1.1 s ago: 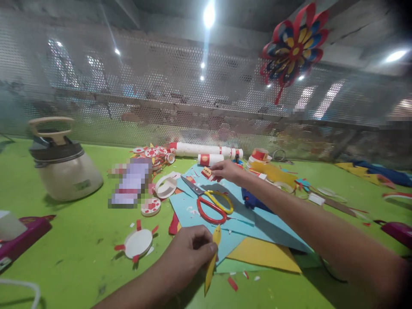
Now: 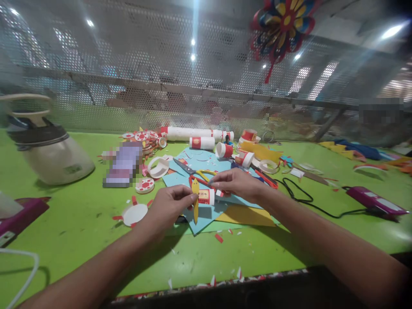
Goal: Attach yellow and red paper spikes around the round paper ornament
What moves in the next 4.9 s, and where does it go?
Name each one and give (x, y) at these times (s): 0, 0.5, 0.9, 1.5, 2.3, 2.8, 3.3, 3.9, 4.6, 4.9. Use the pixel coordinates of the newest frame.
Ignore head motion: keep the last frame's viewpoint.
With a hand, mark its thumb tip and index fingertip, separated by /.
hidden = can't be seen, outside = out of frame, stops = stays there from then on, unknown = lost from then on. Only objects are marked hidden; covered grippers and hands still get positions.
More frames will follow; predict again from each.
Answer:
yellow paper spike: (195, 199) (194, 200) (193, 198) (181, 181) (176, 172) (178, 172) (179, 172) (178, 173) (180, 174) (168, 171)
red and white printed paper piece: (205, 197) (203, 196) (202, 193) (188, 173) (184, 166) (186, 167) (186, 166) (186, 167) (185, 170) (172, 166)
scissors with red and yellow handles: (196, 174) (196, 174) (195, 173) (228, 177) (223, 200) (222, 204) (223, 203) (224, 205) (226, 209) (228, 200)
left hand: (201, 196)/(198, 202) (200, 195)/(195, 201) (198, 191)/(192, 196) (184, 176)/(182, 182) (176, 171)/(179, 177) (180, 173)/(183, 176) (181, 174)/(184, 178) (181, 173)/(184, 178) (183, 174)/(184, 179) (169, 168)/(169, 171)
right hand: (211, 187)/(209, 189) (212, 158)/(209, 162) (206, 186)/(203, 181) (227, 189)/(223, 185) (217, 210)/(216, 206) (217, 214)/(214, 209) (217, 215)/(213, 207) (216, 216)/(213, 213) (215, 216)/(214, 212) (217, 204)/(219, 198)

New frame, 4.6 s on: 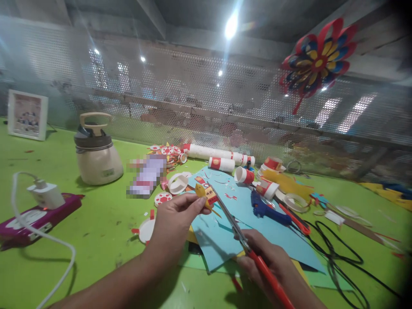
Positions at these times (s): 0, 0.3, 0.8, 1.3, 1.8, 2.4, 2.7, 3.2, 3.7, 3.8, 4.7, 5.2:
yellow paper spike: (205, 198) (193, 192) (201, 208) (207, 216) (216, 221) (220, 222) (220, 223) (214, 220) (211, 214) (212, 215) (233, 217) (224, 211)
red and white printed paper piece: (210, 194) (198, 188) (206, 205) (213, 214) (227, 222) (226, 222) (226, 224) (222, 220) (217, 215) (219, 216) (240, 216) (230, 213)
scissors with red and yellow handles: (247, 247) (249, 236) (245, 239) (248, 237) stops
blue hot glue gun: (267, 210) (267, 210) (267, 210) (267, 210) (267, 210) (267, 210) (267, 210) (267, 210) (267, 210) (267, 210) (265, 208) (287, 209)
left hand: (209, 199)/(208, 204) (196, 190)/(194, 193) (204, 200)/(200, 208) (212, 211)/(207, 216) (222, 218)/(218, 223) (222, 219)/(220, 223) (224, 220)/(219, 220) (220, 218)/(217, 218) (216, 215)/(212, 216) (217, 215)/(213, 215) (241, 215)/(234, 211) (231, 211)/(225, 215)
right hand: (237, 255)/(234, 248) (240, 239)/(240, 232) (233, 220)/(233, 217) (221, 203)/(223, 211) (234, 218)/(232, 230) (234, 221)/(230, 228) (233, 226)/(231, 235) (267, 221)/(263, 224) (273, 233)/(268, 227) (275, 230)/(271, 223) (276, 219)/(268, 213) (287, 226)/(277, 220)

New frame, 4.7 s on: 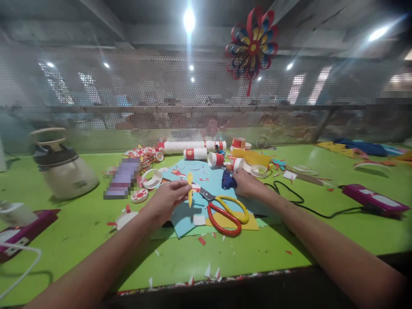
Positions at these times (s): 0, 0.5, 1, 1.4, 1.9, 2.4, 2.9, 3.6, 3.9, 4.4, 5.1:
yellow paper spike: (190, 190) (183, 188) (186, 189) (186, 190) (185, 189) (185, 190) (188, 192) (191, 196) (196, 204) (201, 204) (203, 207)
red and white printed paper piece: (196, 188) (189, 188) (192, 189) (192, 189) (191, 190) (191, 190) (195, 193) (198, 194) (202, 201) (199, 204) (202, 205)
blue hot glue gun: (230, 180) (225, 173) (214, 181) (216, 182) (217, 183) (220, 182) (227, 172) (227, 184) (241, 189) stops
left hand: (194, 186)/(192, 186) (188, 186)/(186, 190) (191, 188)/(188, 191) (191, 188)/(189, 191) (190, 188)/(187, 192) (191, 189)/(187, 193) (193, 190)/(189, 194) (197, 194)/(195, 196) (201, 201)/(199, 203) (199, 198)/(202, 203) (201, 203)/(201, 203)
right hand: (240, 187)/(234, 184) (231, 186)/(227, 184) (224, 191)/(230, 202) (225, 192)/(232, 203) (226, 193)/(236, 204) (227, 192)/(237, 204) (228, 182)/(233, 187) (229, 185)/(223, 180) (197, 190)/(203, 198) (200, 191)/(207, 199) (201, 194)/(210, 200)

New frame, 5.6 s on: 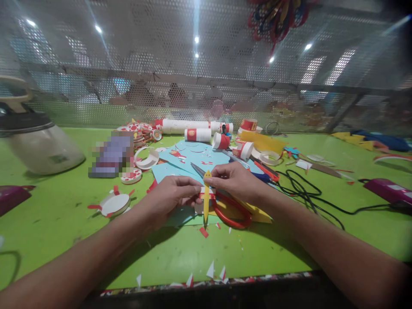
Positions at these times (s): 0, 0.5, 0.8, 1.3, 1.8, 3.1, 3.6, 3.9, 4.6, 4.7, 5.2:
yellow paper spike: (207, 197) (206, 196) (200, 184) (199, 181) (199, 179) (199, 178) (202, 183) (203, 184) (201, 181) (200, 181) (195, 173)
red and white printed paper piece: (207, 193) (206, 192) (200, 181) (200, 179) (200, 177) (200, 178) (201, 182) (201, 183) (202, 180) (202, 181) (196, 173)
left hand: (206, 190)/(205, 193) (207, 189)/(203, 191) (200, 178)/(198, 181) (197, 176)/(197, 178) (196, 174)/(196, 177) (197, 175)/(197, 178) (199, 179)/(200, 183) (200, 180)/(201, 184) (200, 178)/(199, 182) (200, 178)/(199, 182) (192, 172)/(193, 174)
right hand: (205, 180)/(215, 189) (204, 179)/(209, 186) (203, 176)/(210, 189) (195, 187)/(208, 195) (195, 192)/(206, 198) (197, 185)/(206, 197) (197, 178)/(207, 192) (198, 181)/(208, 194) (196, 184)/(209, 194) (195, 184)/(209, 195) (194, 191)/(203, 201)

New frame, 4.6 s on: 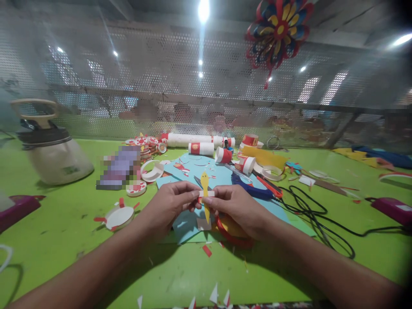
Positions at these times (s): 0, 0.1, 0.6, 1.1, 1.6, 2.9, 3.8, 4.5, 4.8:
yellow paper spike: (205, 197) (205, 196) (200, 188) (200, 184) (196, 192) (203, 183) (200, 188) stops
red and white printed paper piece: (207, 196) (206, 196) (201, 189) (202, 189) (198, 195) (204, 184) (200, 191) stops
round white paper ornament with red spikes: (120, 217) (120, 217) (120, 217) (120, 217) (120, 216) (194, 186) (197, 191) stops
left hand: (204, 193)/(204, 197) (204, 193)/(204, 197) (197, 187)/(198, 189) (148, 154)/(153, 157) (120, 203)/(119, 204) (196, 181)/(191, 185) (199, 187)/(199, 186) (197, 192)/(203, 178) (196, 194)/(203, 181)
right hand: (201, 199)/(213, 210) (200, 199)/(213, 210) (199, 206)/(208, 217) (203, 203)/(210, 212) (201, 210)/(207, 221) (201, 200)/(209, 209) (201, 209)/(206, 215) stops

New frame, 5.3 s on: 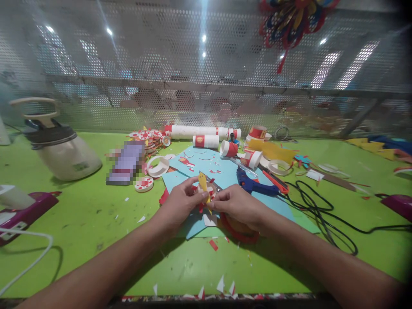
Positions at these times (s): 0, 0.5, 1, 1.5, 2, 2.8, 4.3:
yellow paper spike: (205, 190) (202, 191) (206, 197) (204, 195) (204, 197) (192, 189) (205, 204)
red and white printed paper piece: (208, 190) (204, 189) (207, 195) (205, 193) (205, 194) (193, 188) (208, 204)
round white paper ornament with red spikes: (203, 194) (202, 192) (205, 198) (205, 196) (203, 197) (192, 191) (206, 205)
left hand: (213, 193)/(210, 178) (210, 189)/(208, 186) (214, 196)/(207, 188) (204, 191)/(204, 193) (211, 198)/(206, 192) (197, 192)/(192, 187) (207, 209)/(208, 200)
right hand: (207, 206)/(212, 217) (214, 195)/(227, 210) (212, 192)/(221, 207) (211, 192)/(220, 202) (211, 191)/(218, 203) (243, 144)/(243, 148) (173, 144)/(173, 141)

